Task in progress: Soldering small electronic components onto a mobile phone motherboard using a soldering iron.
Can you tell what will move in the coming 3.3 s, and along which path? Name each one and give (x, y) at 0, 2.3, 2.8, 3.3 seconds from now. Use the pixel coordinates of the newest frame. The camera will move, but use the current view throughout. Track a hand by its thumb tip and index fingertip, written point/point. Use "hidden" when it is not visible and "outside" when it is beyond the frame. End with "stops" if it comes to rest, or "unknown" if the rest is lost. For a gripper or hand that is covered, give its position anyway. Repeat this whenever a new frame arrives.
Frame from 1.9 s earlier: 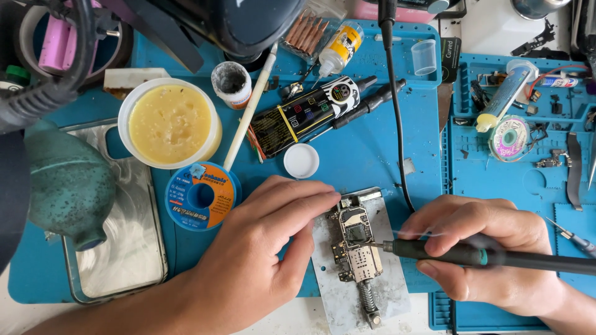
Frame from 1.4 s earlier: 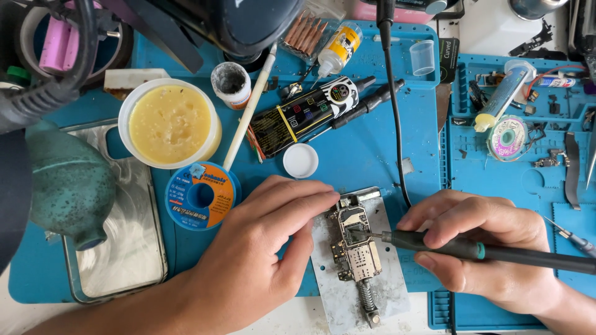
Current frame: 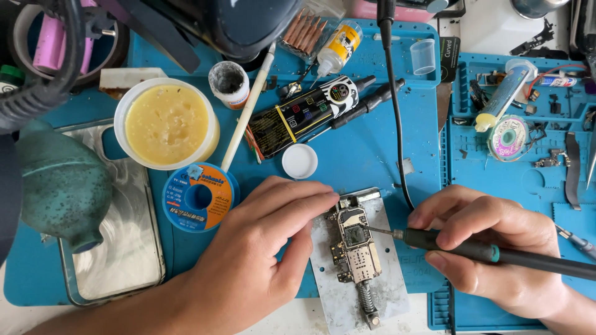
metal clamp fixture with phone motherboard: (359, 258) (374, 255) stops
left hand: (309, 216)/(336, 197) outside outside (393, 274)/(342, 245)

